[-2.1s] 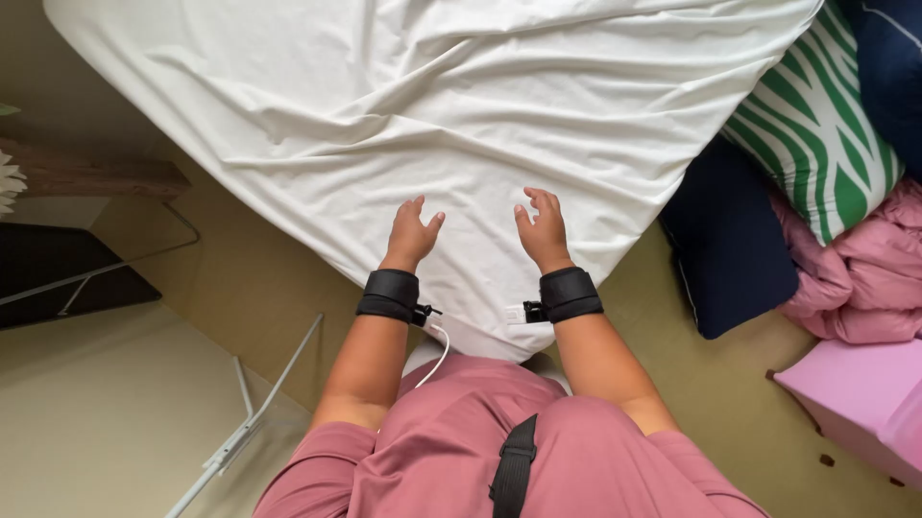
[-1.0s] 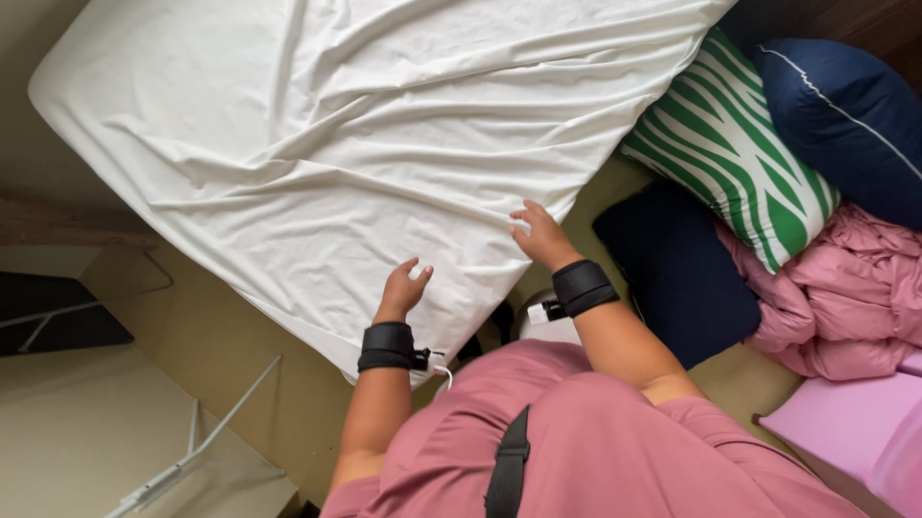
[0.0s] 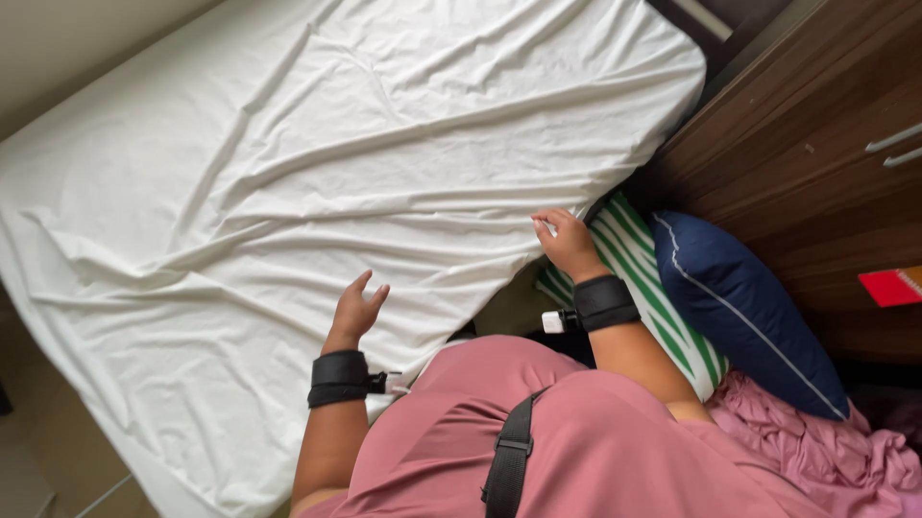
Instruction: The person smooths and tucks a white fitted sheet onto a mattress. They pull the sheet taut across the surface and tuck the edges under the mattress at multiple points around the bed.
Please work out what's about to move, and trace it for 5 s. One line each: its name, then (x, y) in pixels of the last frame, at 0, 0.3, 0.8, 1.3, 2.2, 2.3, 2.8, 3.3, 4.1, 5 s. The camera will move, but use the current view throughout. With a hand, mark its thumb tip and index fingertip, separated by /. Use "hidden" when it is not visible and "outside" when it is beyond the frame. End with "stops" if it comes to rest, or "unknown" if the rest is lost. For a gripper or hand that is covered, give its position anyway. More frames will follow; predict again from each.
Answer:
white fitted sheet: (317, 194) (317, 194) (317, 194) (317, 194) (317, 194) (317, 194) (317, 194) (317, 194) (442, 104) (456, 79)
left hand: (388, 287)/(368, 270) (404, 258)/(387, 245) (417, 201)/(400, 188) (401, 200)/(379, 185) (415, 213)/(395, 207) (419, 203)/(399, 196) (487, 119)/(471, 114) (527, 81)/(517, 78) (526, 82)/(506, 78) (550, 92)/(552, 95)
right hand: (536, 222)/(533, 216) (593, 171)/(590, 167) (601, 113)/(599, 107) (634, 66)/(632, 63) (635, 73)/(633, 69) (623, 72)/(622, 69) (590, 49)/(590, 43) (564, 36)/(563, 27) (561, 19)/(554, 7) (639, 40)/(632, 39)

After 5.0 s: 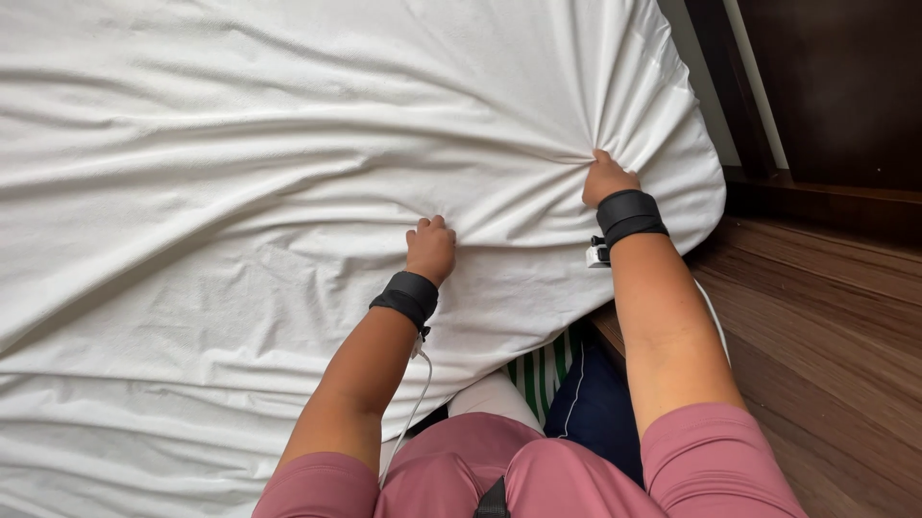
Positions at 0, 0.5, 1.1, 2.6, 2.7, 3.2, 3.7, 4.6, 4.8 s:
white fitted sheet: (288, 216) (286, 196) (326, 150) (187, 292) (187, 292) (204, 298) (203, 282) (240, 197) (240, 197)
left hand: (446, 245)/(450, 247) (472, 261)/(467, 258) (499, 225)/(487, 175) (373, 350)/(364, 334) (356, 365)/(348, 347) (321, 411)/(305, 392) (313, 446)/(297, 437) (307, 307)/(301, 296) (367, 283)/(355, 273)
right hand: (599, 186)/(594, 167) (625, 161)/(625, 150) (633, 123)/(661, 92) (466, 307)/(464, 291) (445, 336)/(442, 322) (428, 388)/(436, 361) (433, 394)/(441, 376) (476, 332)/(486, 310) (538, 295)/(557, 275)

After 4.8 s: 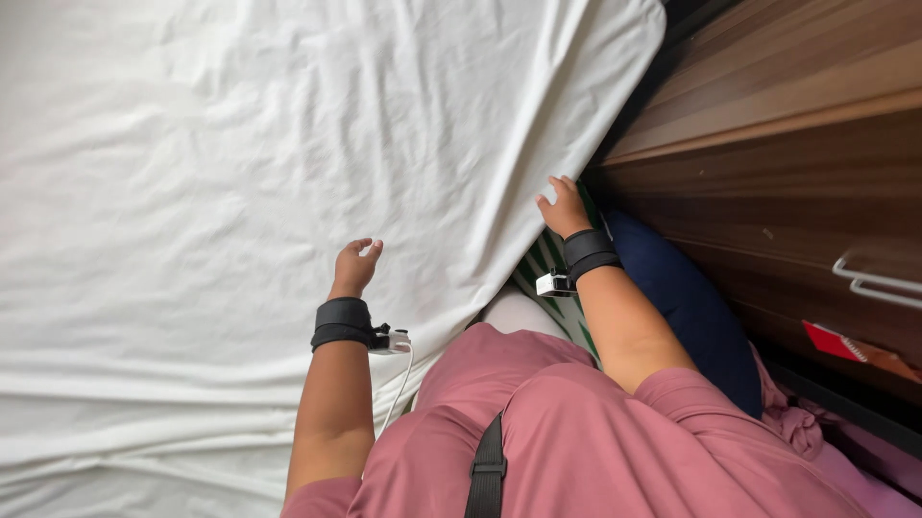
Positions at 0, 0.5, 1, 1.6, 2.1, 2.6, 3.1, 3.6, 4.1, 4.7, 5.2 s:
white fitted sheet: (259, 209) (324, 115) (318, 111) (330, 84) (369, 10) (377, 1) (367, 6) (347, 24) (329, 38) (337, 46) (336, 53)
left hand: (381, 242)/(369, 242) (436, 190)/(422, 194) (437, 189)/(425, 195) (443, 182)/(430, 187) (474, 106)/(451, 78) (478, 104)/(448, 85) (475, 108)/(454, 75) (478, 108)/(458, 70) (472, 100)/(453, 80) (470, 119)/(449, 82) (470, 121)/(446, 82)
right hand: (535, 201)/(545, 179) (593, 150)/(596, 147) (589, 152)/(601, 147) (598, 97)/(615, 91) (591, 13)/outside (601, 33)/(624, 1) (621, 23)/(665, 8) (591, 22)/(584, 17) (562, 53)/(573, 30) (577, 36)/(605, 23) (568, 28)/outside

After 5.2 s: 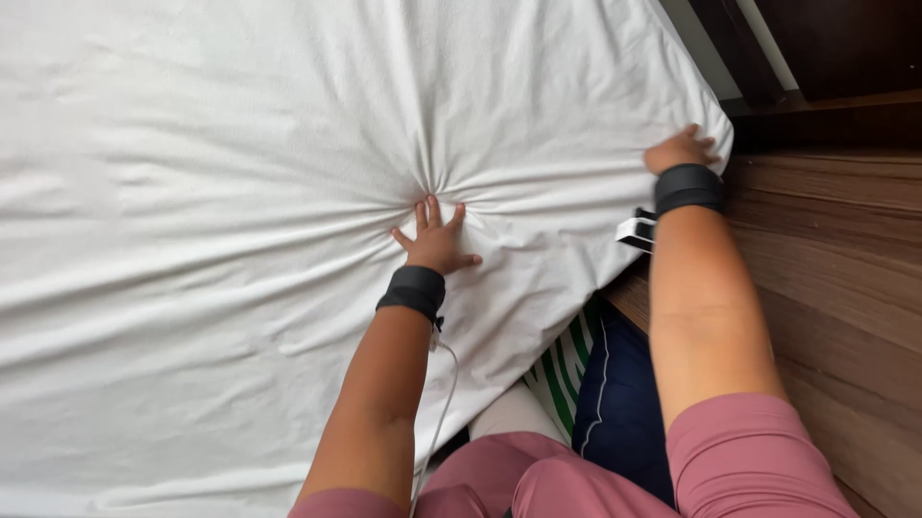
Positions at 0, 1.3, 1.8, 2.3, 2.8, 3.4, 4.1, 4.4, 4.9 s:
white fitted sheet: (288, 230) outside outside outside outside outside outside outside outside
left hand: (482, 267)/(462, 204) outside outside outside outside outside outside outside outside
right hand: (639, 148)/(694, 114) outside outside outside/(447, 504) outside/(407, 510) outside outside outside outside

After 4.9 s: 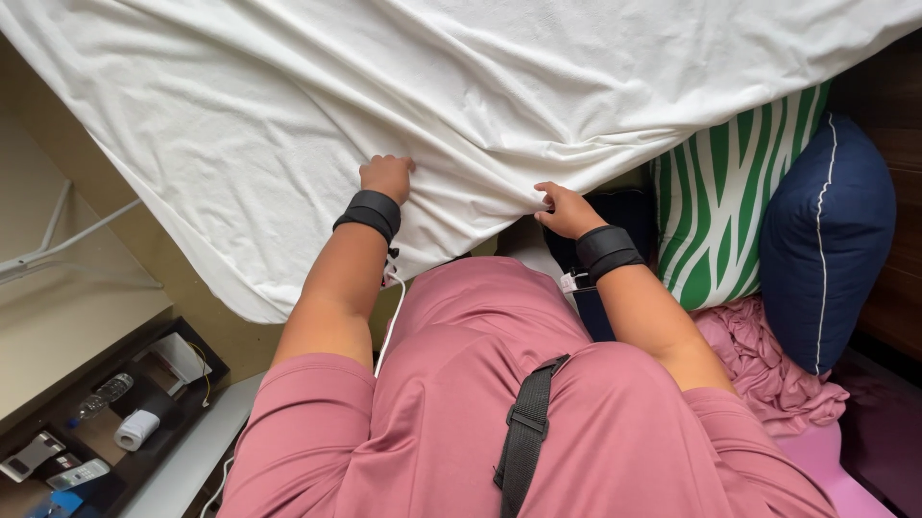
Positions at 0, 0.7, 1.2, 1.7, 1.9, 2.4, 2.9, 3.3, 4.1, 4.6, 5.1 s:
white fitted sheet: (425, 72) (448, 73) (453, 54) outside outside outside (525, 115) (525, 115) (487, 177) (368, 188) (368, 169)
left hand: (399, 180)/(410, 169) (357, 227)/(353, 225) (404, 203)/(392, 182) (390, 217)/(379, 214) (387, 221)/(372, 217) (386, 219)/(368, 210) (424, 163)/(418, 157) (445, 173)/(428, 159) (449, 242)/(436, 245) (354, 295)/(355, 279) (332, 292)/(338, 279)
right hand: (536, 216)/(536, 188) (499, 239)/(495, 227) (523, 190)/(527, 182) (513, 219)/(514, 208) (513, 221)/(512, 205) (511, 219)/(513, 208) (539, 183)/(538, 170) (587, 192)/(585, 173) (574, 232)/(574, 213) (450, 294)/(454, 285) (413, 308)/(411, 285)

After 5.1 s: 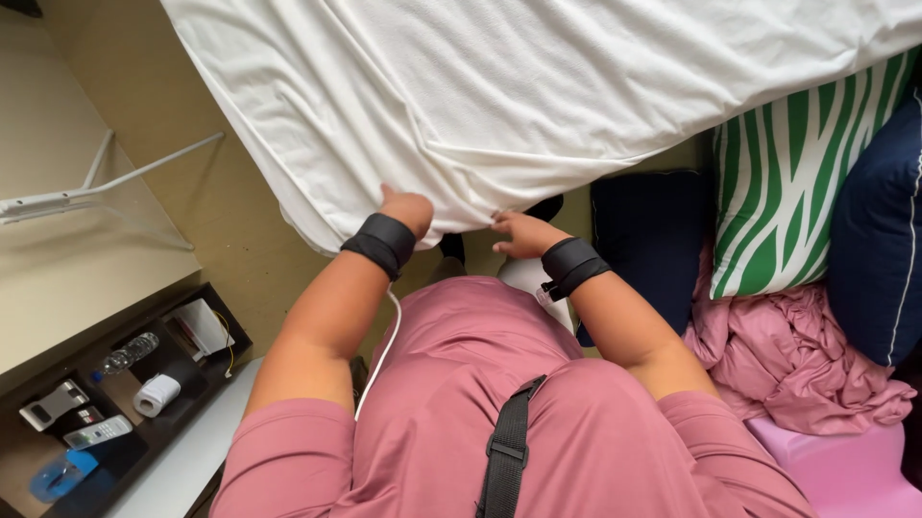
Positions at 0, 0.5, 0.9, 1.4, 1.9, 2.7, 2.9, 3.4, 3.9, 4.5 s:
white fitted sheet: (490, 72) (479, 49) (474, 55) (514, 59) (521, 73) (496, 52) (488, 44) (508, 28) (526, 28) (544, 68)
left hand: (414, 233)/(418, 222) (371, 243)/(367, 233) (441, 211)/(425, 205) (483, 216)/(479, 185) (474, 227)/(462, 216) (498, 205)/(490, 180) (481, 218)/(462, 204) (444, 173)/(427, 166) (435, 189)/(419, 184) (385, 196)/(382, 193)
right hand: (496, 251)/(492, 229) (523, 212)/(524, 201) (528, 201)/(525, 188) (539, 200)/(542, 173) (543, 207)/(539, 185) (516, 238)/(507, 218) (541, 219)/(538, 207) (568, 202)/(566, 194) (533, 230)/(526, 207) (534, 228)/(532, 204)

